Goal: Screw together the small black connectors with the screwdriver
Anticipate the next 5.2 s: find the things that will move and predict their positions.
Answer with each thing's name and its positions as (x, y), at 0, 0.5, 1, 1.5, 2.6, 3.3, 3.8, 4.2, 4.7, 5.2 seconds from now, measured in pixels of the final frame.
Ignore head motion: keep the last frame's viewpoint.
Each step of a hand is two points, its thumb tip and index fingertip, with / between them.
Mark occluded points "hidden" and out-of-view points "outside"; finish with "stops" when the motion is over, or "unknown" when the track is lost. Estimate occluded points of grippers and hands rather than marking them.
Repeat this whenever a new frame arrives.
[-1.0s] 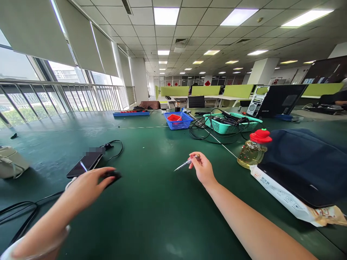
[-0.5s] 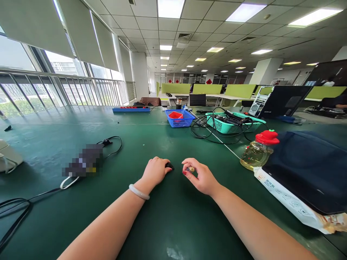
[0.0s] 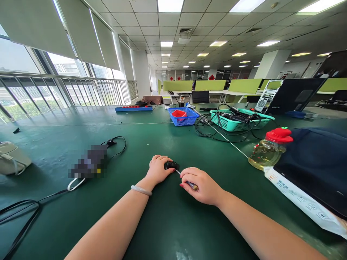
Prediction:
slim screwdriver with clear handle: (188, 181) (185, 182) (179, 181) (182, 185) (183, 186) (184, 183) stops
right hand: (183, 183)/(185, 187) (181, 184)/(179, 188) (186, 193)/(178, 195) (187, 193)/(179, 194) (189, 194)/(181, 196) (188, 191)/(180, 194) (189, 191)/(179, 193) stops

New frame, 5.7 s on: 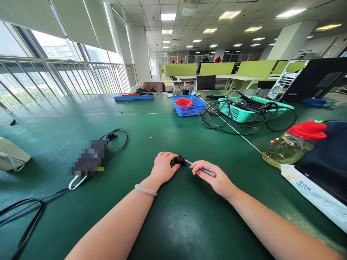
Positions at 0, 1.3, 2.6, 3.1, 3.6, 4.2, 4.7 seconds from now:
slim screwdriver with clear handle: (201, 168) (195, 179) (205, 164) (204, 163) (205, 167) (203, 164) (196, 178)
left hand: (179, 164)/(179, 158) (178, 165)/(178, 158) (178, 166)/(179, 158) (180, 171)/(181, 162) (180, 171)/(179, 163) (179, 171)/(176, 163) (180, 173)/(177, 165)
right hand: (197, 171)/(194, 173) (198, 185)/(188, 189) (201, 164)/(199, 161) (201, 161)/(202, 157) (201, 163)/(200, 167) (202, 158)/(201, 162) (192, 176)/(191, 179)

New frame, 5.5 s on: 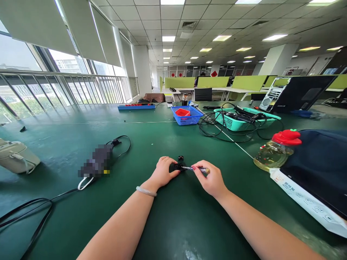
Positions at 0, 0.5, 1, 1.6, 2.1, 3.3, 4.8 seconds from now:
slim screwdriver with clear handle: (196, 169) (198, 161) (195, 163) (202, 161) (202, 165) (201, 167) (201, 168)
small black connector assembly: (177, 167) (180, 169) (179, 170) (179, 169) (174, 172) (73, 207) (73, 203)
left hand: (178, 172)/(177, 165) (169, 166)/(169, 159) (183, 172)/(183, 166) (184, 174)/(184, 162) (176, 175)/(178, 173) (68, 197)/(71, 193) (74, 200)/(74, 197)
right hand: (195, 166)/(194, 170) (195, 160)/(195, 162) (193, 162)/(192, 165) (202, 160)/(200, 163) (201, 162)/(200, 163) (197, 164)/(197, 167) (199, 162)/(198, 166)

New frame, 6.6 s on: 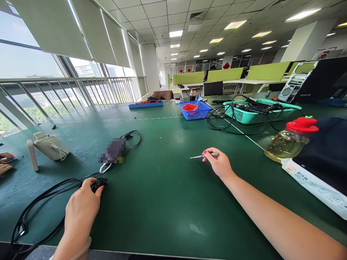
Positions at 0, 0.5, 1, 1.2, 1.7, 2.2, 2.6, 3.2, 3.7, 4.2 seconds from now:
slim screwdriver with clear handle: (205, 156) (204, 156) (203, 157) (203, 157) (189, 171) (187, 177) (185, 180) (186, 179) (188, 178) (192, 176)
small black connector assembly: (99, 184) (97, 183) (100, 186) (102, 184) (180, 159) stops
left hand: (100, 183)/(95, 181) (99, 182)/(90, 177) (105, 182)/(94, 180) (107, 181)/(102, 179) (180, 161)/(183, 156) stops
right hand: (203, 151)/(203, 155) (202, 152)/(202, 156) (201, 152)/(201, 157) (200, 154)/(200, 158) (188, 175)/(185, 177) (188, 185)/(184, 185) (181, 187)/(185, 188) (184, 186)/(186, 188) (185, 178)/(185, 179) (186, 179)/(191, 181)

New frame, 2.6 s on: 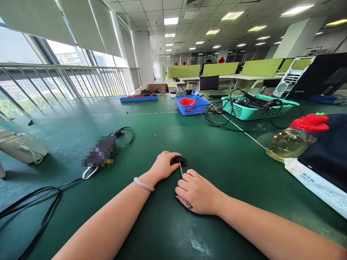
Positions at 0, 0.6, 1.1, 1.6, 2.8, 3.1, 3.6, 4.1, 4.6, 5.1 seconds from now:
slim screwdriver with clear handle: (184, 186) (185, 184) (188, 184) (192, 181) (196, 177) (199, 179) (191, 184) (188, 184) stops
right hand: (179, 194)/(184, 195) (183, 193)/(185, 195) (184, 184)/(184, 184) (185, 184)/(190, 186) (190, 174)/(193, 180) (192, 177)/(195, 183) (186, 184)/(193, 189) (185, 186)/(191, 190) (186, 183)/(191, 188) (186, 182)/(191, 187)

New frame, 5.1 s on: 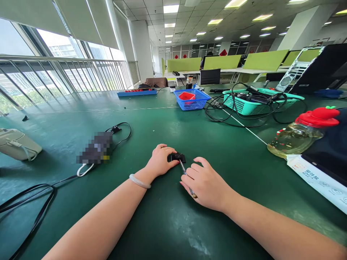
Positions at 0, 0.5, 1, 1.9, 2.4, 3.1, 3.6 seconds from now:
slim screwdriver with clear handle: (188, 179) (188, 179) (192, 176) (203, 155) (208, 155) stops
small black connector assembly: (176, 157) (177, 157) (176, 156) (180, 163) (180, 162) (180, 164) (184, 170)
left hand: (178, 162)/(177, 154) (178, 161)/(178, 154) (178, 161)/(178, 154) (181, 167)/(182, 159) (182, 167)/(182, 160) (182, 169)/(184, 161) (183, 176)/(187, 166)
right hand: (184, 180)/(189, 185) (185, 179)/(189, 183) (187, 175)/(191, 180) (204, 144)/(203, 155) (214, 139)/(209, 156) (209, 141)/(206, 157) (212, 136)/(210, 155)

